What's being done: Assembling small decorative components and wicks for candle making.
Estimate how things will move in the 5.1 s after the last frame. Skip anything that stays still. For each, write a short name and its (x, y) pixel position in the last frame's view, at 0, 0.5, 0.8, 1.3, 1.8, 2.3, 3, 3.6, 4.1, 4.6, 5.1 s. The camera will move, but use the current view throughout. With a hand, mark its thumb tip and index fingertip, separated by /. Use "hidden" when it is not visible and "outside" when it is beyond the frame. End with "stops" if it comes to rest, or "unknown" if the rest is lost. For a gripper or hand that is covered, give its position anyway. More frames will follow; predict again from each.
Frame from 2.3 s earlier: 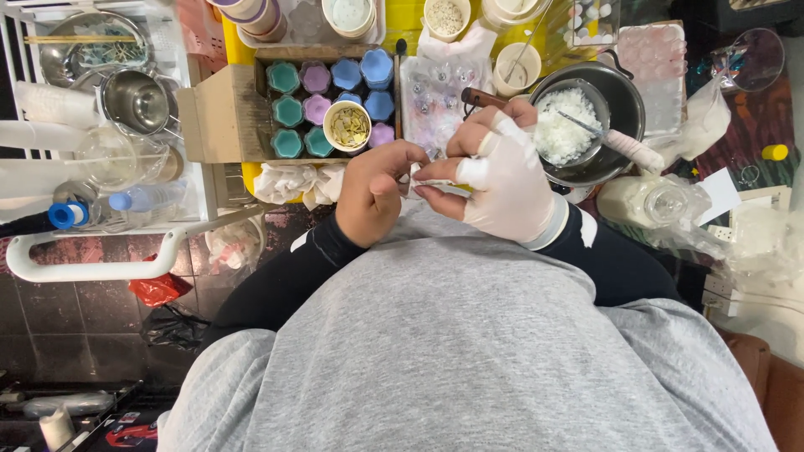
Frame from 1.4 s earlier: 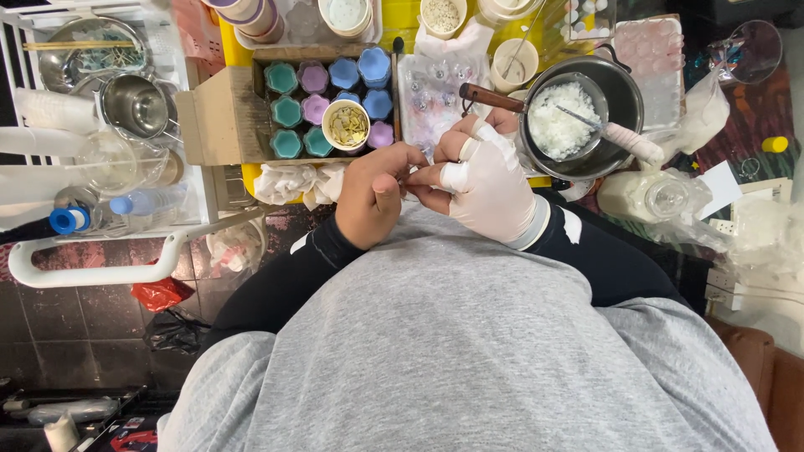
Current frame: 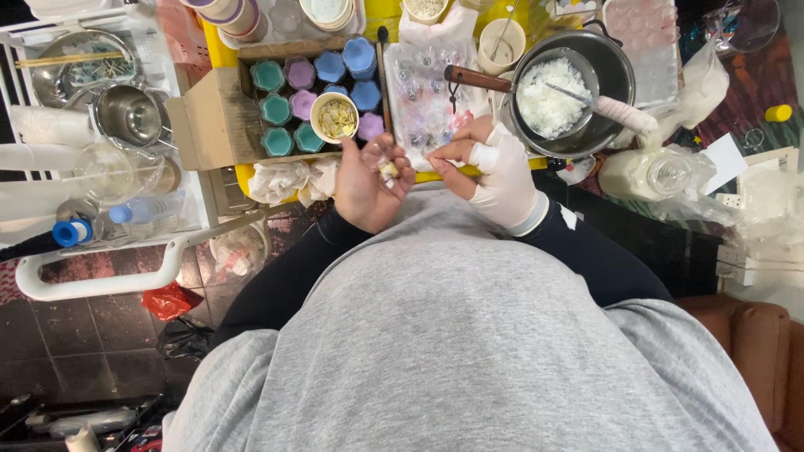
small clear plastic mold: (384, 164) (364, 192) (367, 196) (374, 189) (374, 189) (373, 191) (378, 192) (380, 190) (381, 191) (396, 189) (405, 177)
left hand: (341, 137)/(387, 144) (341, 154)/(364, 175) (346, 160)/(368, 179) (356, 154)/(376, 174) (359, 153)/(378, 173) (356, 155)/(376, 175) (366, 154)/(385, 178) (372, 156)/(386, 177) (375, 155)/(387, 178) (398, 160)/(408, 179) (413, 162)/(423, 178)
right hand: (437, 167)/(436, 155) (440, 153)/(445, 143) (444, 149)/(448, 146) (442, 148)/(446, 142) (441, 151)/(448, 144) (434, 155)/(438, 148) (432, 156)/(433, 147) (425, 159)/(427, 151) (436, 153)/(433, 146) (428, 172)/(433, 156) (439, 177)/(421, 164)

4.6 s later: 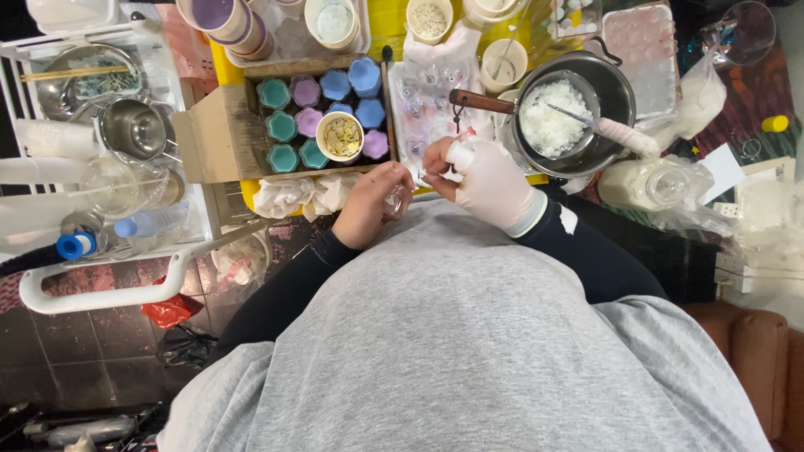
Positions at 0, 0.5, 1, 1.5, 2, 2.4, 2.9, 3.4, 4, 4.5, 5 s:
small clear plastic mold: (396, 197) (405, 185) (414, 173) (406, 183) (397, 193) (395, 195) (394, 195) (394, 194) (393, 194) (396, 193) (411, 192)
left hand: (397, 168)/(407, 186) (413, 170)/(422, 186) (408, 170)/(414, 187) (412, 175)/(415, 181) (345, 164)/(405, 178) (341, 164)/(405, 177) (344, 165)/(406, 179) (347, 162)/(406, 180) (353, 167)/(402, 181) (355, 160)/(404, 179) (365, 152)/(425, 159)
right hand: (427, 180)/(432, 165) (437, 185)/(420, 173) (426, 187)/(421, 158) (426, 181)/(423, 173) (415, 205)/(419, 200) (409, 205)/(411, 196) (409, 205)/(410, 196) (410, 206)/(410, 195) (403, 209)/(412, 201) (404, 204)/(417, 197) (416, 223)/(417, 182)

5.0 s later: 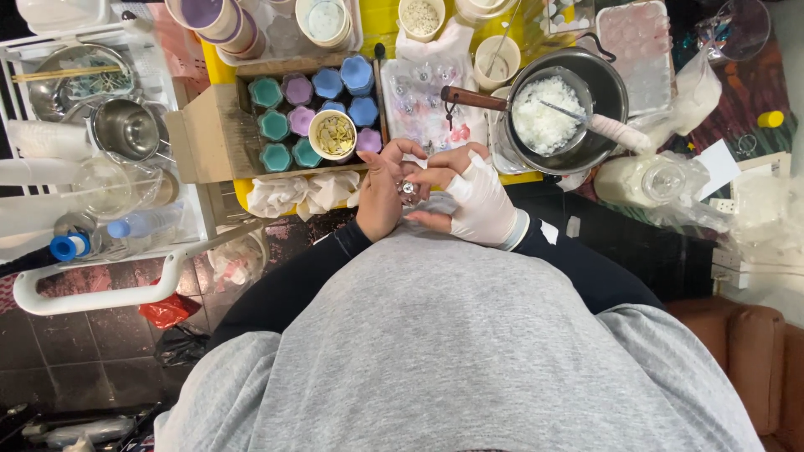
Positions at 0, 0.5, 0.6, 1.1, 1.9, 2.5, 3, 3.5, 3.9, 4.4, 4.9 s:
small clear plastic mold: (408, 190) (422, 175) hidden hidden hidden hidden hidden hidden hidden hidden hidden
small clear plastic mold: hidden hidden hidden hidden (390, 144) (384, 156) (392, 160) (362, 179) (328, 201) stops
left hand: (362, 149)/(422, 156) (411, 149)/(423, 175) (420, 149)/(413, 158) (444, 141)/(433, 136) (405, 139)/(398, 137) (380, 169)/(376, 163) (375, 187)/(386, 174) (371, 189)/(371, 159) (309, 180)/(331, 188) stops
right hand: (413, 221)/(414, 180) (437, 206)/(439, 170) (444, 202)/(445, 175) (451, 201)/(454, 182) (441, 169)/(441, 141) (443, 137)/(432, 117) (418, 155)/(404, 139) (379, 191)/(383, 163) (372, 146)/(375, 133) (367, 149)/(371, 136) (357, 149)/(365, 134)

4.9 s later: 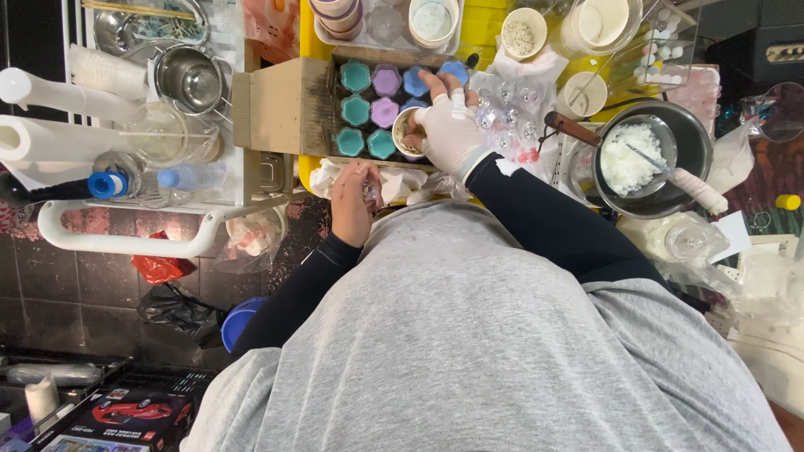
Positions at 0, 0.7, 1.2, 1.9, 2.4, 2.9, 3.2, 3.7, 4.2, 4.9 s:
small clear plastic mold: (371, 192) (368, 192) (371, 190) (369, 190) hidden hidden hidden hidden hidden (438, 180)
pale yellow dried flower piece: hidden hidden hidden hidden (413, 132) (437, 175) (446, 188) (453, 194) (455, 184) (442, 203)
left hand: (360, 167)/(374, 179) (358, 167)/(372, 179) (362, 167)/(375, 178) (361, 169)/(374, 179) (388, 167)/(403, 172) (430, 173)/(434, 179) (439, 179)/(442, 191) (444, 184)/(446, 195) (453, 182)/(453, 186) (419, 141)/(473, 170)
right hand: (406, 147)/(418, 135) (405, 140)/(411, 131) (412, 129)/(418, 122) (401, 136)/(407, 127) (416, 139)/(425, 132) (443, 182)/(450, 178) (447, 197)/(461, 186) (465, 203)/(478, 194) (457, 186)/(470, 179) (456, 210)/(453, 211)

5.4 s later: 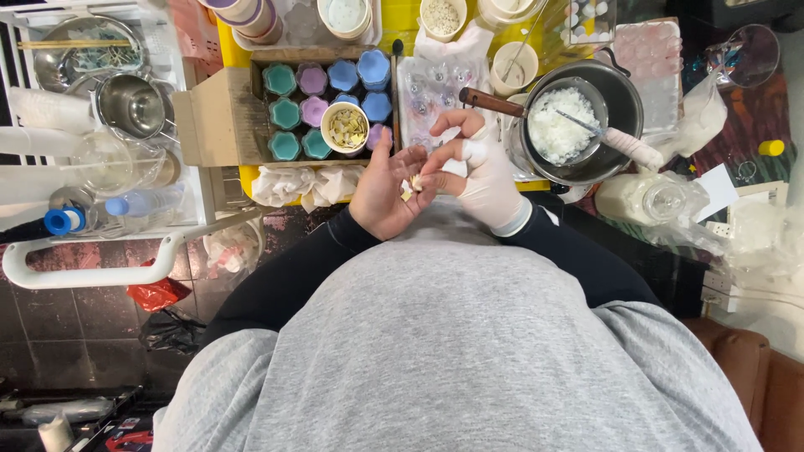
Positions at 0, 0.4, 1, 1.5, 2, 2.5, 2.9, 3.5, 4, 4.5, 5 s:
small clear plastic mold: (410, 169) (411, 187) (404, 189) (405, 192) (406, 194) (405, 194) (403, 186) (401, 177) (397, 172) (361, 182) (370, 186)
pale yellow dried flower piece: (411, 187) hidden hidden hidden hidden hidden hidden hidden (403, 190) (367, 197) (374, 200)
left hand: (381, 127)/(425, 153) (374, 153)/(432, 188) (364, 175)/(430, 190) (363, 178)/(430, 190) (372, 185)/(426, 181) (375, 184)/(426, 182) (381, 176)/(429, 185) (355, 130)/(409, 169) (369, 141)/(410, 162) (339, 147)/(369, 176) (347, 148)/(376, 178)
right hand: (420, 187)/(430, 174) (428, 194)/(436, 178) (415, 193)/(414, 186) (420, 200)/(412, 190) (422, 207)/(419, 193) (417, 206)/(413, 191) (420, 210)/(416, 194) (429, 187)/(436, 174) (420, 201)/(420, 187) (458, 169)/(459, 159) (451, 154)/(455, 146)

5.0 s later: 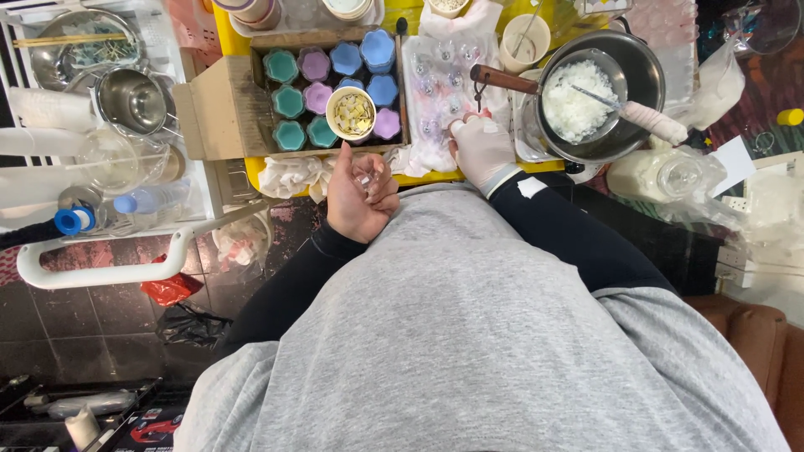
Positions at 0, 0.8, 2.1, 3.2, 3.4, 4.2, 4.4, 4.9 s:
small clear plastic mold: (368, 180) (368, 182) (411, 202) (407, 188) stops
left hand: (344, 141)/(373, 172) (344, 141)/(376, 172) (417, 166)/(429, 181) (421, 164)/(427, 180) (401, 146)/(428, 147) (398, 150)/(427, 142) stops
right hand: (452, 142)/(456, 134) (455, 142)/(455, 138) (429, 182)/(429, 182) (429, 184)/(433, 168) (439, 159)/(441, 149) (434, 151)/(442, 140) stops

